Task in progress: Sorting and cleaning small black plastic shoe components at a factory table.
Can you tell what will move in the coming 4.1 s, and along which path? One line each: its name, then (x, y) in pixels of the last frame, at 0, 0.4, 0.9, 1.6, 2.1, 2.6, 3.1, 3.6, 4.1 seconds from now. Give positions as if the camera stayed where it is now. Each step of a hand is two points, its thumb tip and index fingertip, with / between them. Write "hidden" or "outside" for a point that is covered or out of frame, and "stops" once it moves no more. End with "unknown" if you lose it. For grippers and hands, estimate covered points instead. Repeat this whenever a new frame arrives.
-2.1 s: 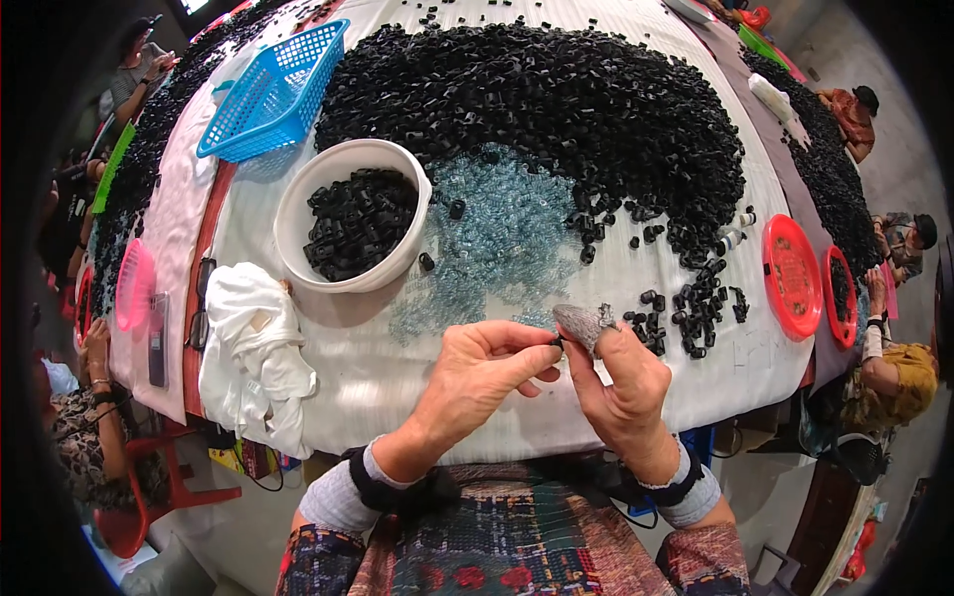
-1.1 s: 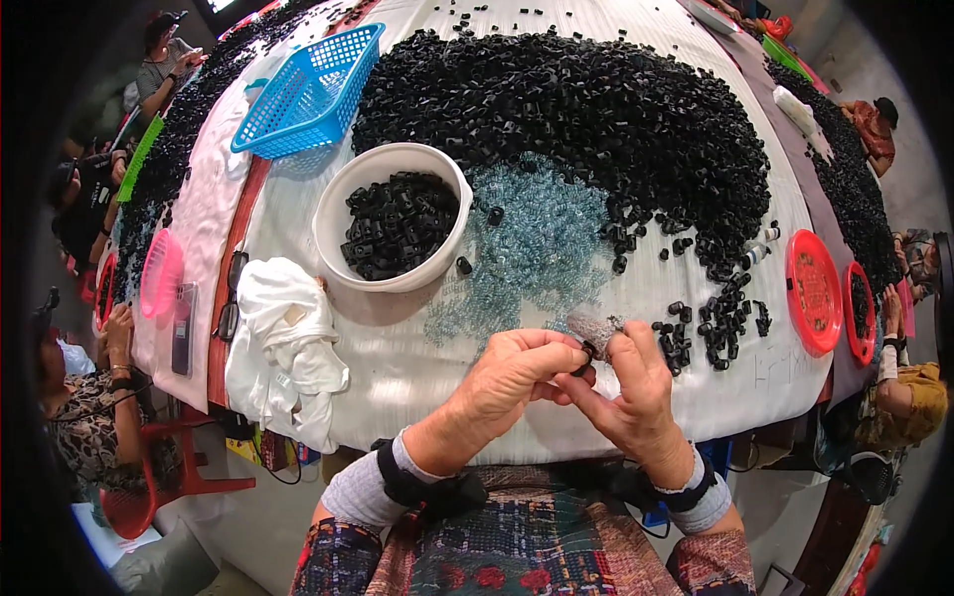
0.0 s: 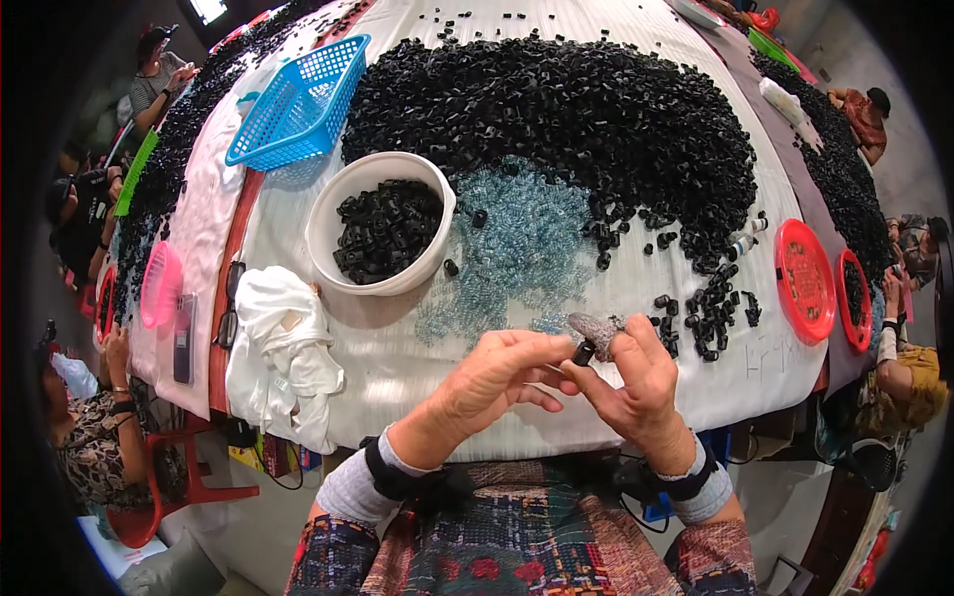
small black plastic component: hidden hidden (638, 351) (628, 335) (609, 331) (601, 336) (592, 346) (594, 353) (590, 341)
left hand: (562, 343)/(576, 352) (502, 289)/(527, 301) (426, 256)/(466, 257) (589, 333)/(590, 329) (593, 330)/(598, 324) (581, 337)/(588, 326) (579, 348)/(581, 336) (586, 361)/(591, 346) (582, 352)/(588, 334)
right hand: (577, 365)/(604, 357) (620, 346)/(641, 300) (664, 347)/(657, 319) (639, 348)/(638, 304) (608, 344)/(613, 306) (604, 351)/(612, 308) (614, 350)/(629, 302) (603, 348)/(612, 310) (604, 343)/(609, 319)

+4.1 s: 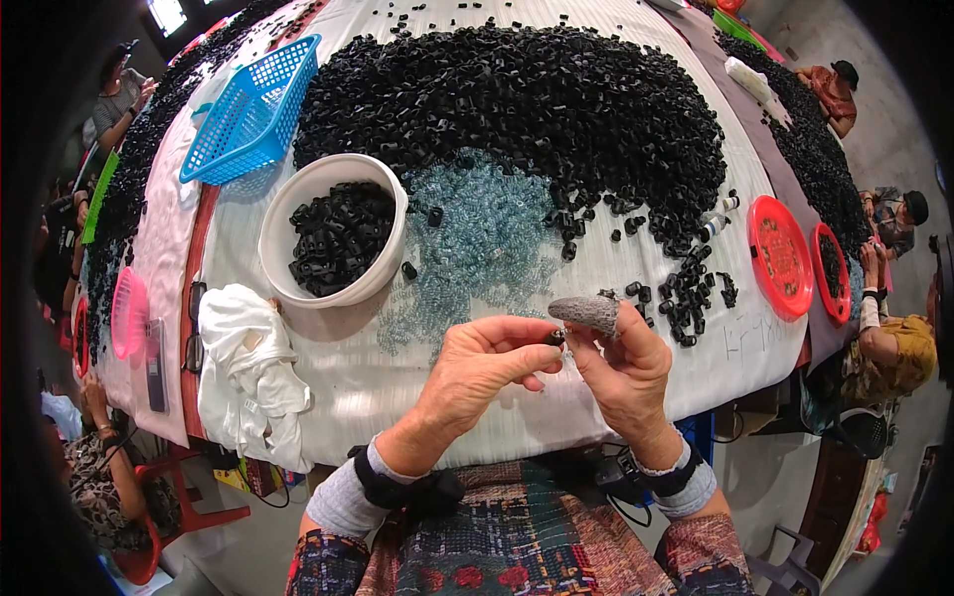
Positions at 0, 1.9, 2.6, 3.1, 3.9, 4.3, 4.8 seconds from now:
small black plastic component: (555, 338) (508, 333) (515, 335) (524, 337) (547, 346) (546, 344) (544, 338)
left hand: (547, 351)/(552, 330) (502, 343)/(508, 326) (504, 349)/(512, 331) (517, 350)/(524, 332) (543, 363)/(544, 338) (542, 358)/(545, 337) (539, 348)/(542, 336)
right hand: (569, 339)/(573, 315) (625, 318)/(614, 302) (620, 317)/(615, 297) (605, 312)/(596, 295) (569, 342)/(570, 310) (567, 340)/(566, 317) (561, 331)/(562, 311)

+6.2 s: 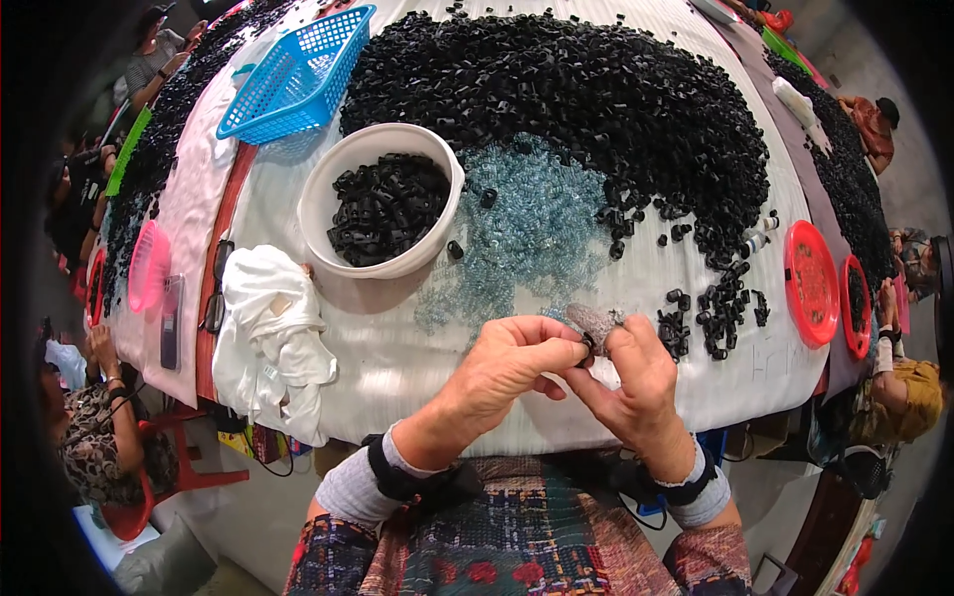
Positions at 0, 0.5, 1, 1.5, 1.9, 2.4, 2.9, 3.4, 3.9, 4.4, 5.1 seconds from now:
left hand: (574, 348)/(580, 350) (562, 344)/(576, 349) (566, 350)/(574, 352) (498, 282)/(511, 294) (343, 196)/(383, 184) (485, 293)/(507, 291) (515, 320)/(532, 316) (519, 320)/(536, 319) (527, 324)/(545, 322) (542, 388)/(546, 369) (522, 349)/(528, 342)
right hand: (567, 365)/(601, 350) (567, 371)/(595, 358) (564, 369)/(599, 358) (618, 320)/(652, 251) (662, 324)/(658, 302) (633, 345)/(623, 322) (644, 325)/(635, 305) (685, 298)/(685, 274) (664, 293)/(664, 276) (560, 413)/(548, 378) (638, 308)/(638, 277)

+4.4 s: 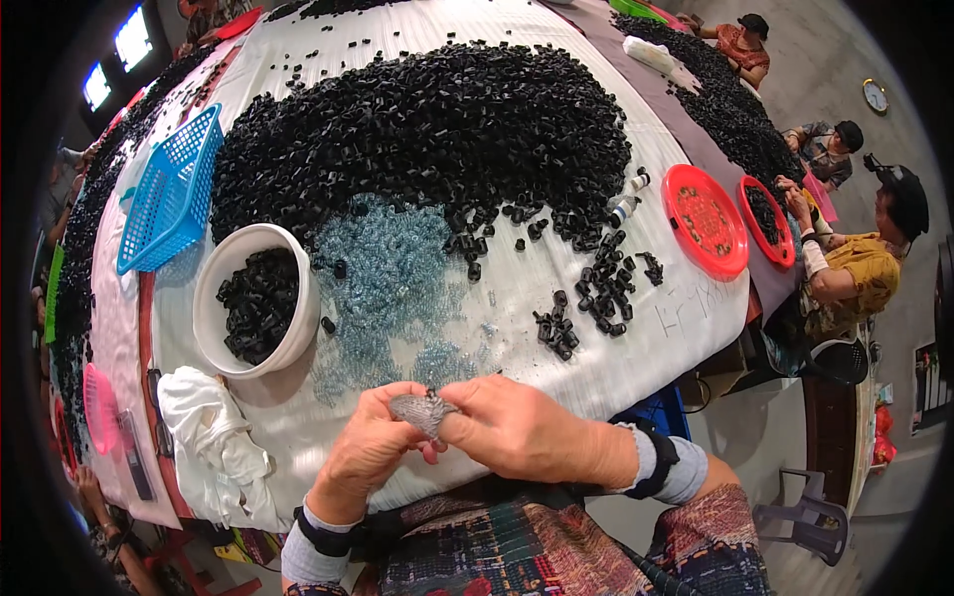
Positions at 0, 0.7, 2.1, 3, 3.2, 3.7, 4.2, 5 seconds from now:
small black plastic component: hidden (421, 396) (422, 385) (450, 374) (455, 376) (454, 373) (450, 370) (432, 371)
left hand: (441, 425)/(441, 406) (410, 397)/(414, 388) (413, 391)/(422, 379) (447, 387)/(447, 364) (453, 391)/(451, 368) (446, 385)/(452, 362) (443, 384)/(447, 359) (424, 383)/(432, 364)
right hand: (460, 445)/(431, 418) (521, 315)/(509, 287) (499, 312)/(487, 296) (473, 374)/(454, 357) (471, 382)/(456, 364) (471, 368)/(466, 353) (482, 368)/(465, 347) (559, 321)/(543, 308)

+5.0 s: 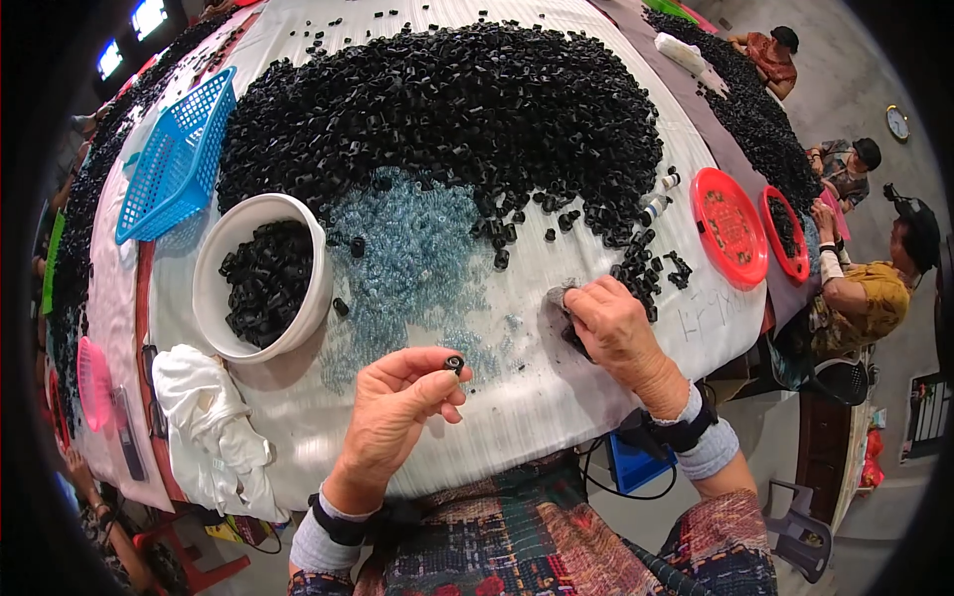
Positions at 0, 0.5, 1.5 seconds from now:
small black plastic component: (453, 364) (479, 363) (481, 370)
small black plastic cap piece: hidden (546, 326) (486, 359)
left hand: (444, 376)/(453, 356) (472, 376)/(480, 357) (479, 382)/(481, 362)
right hand: (582, 317)/(568, 303) (557, 334)/(543, 309) (499, 364)/(492, 343)

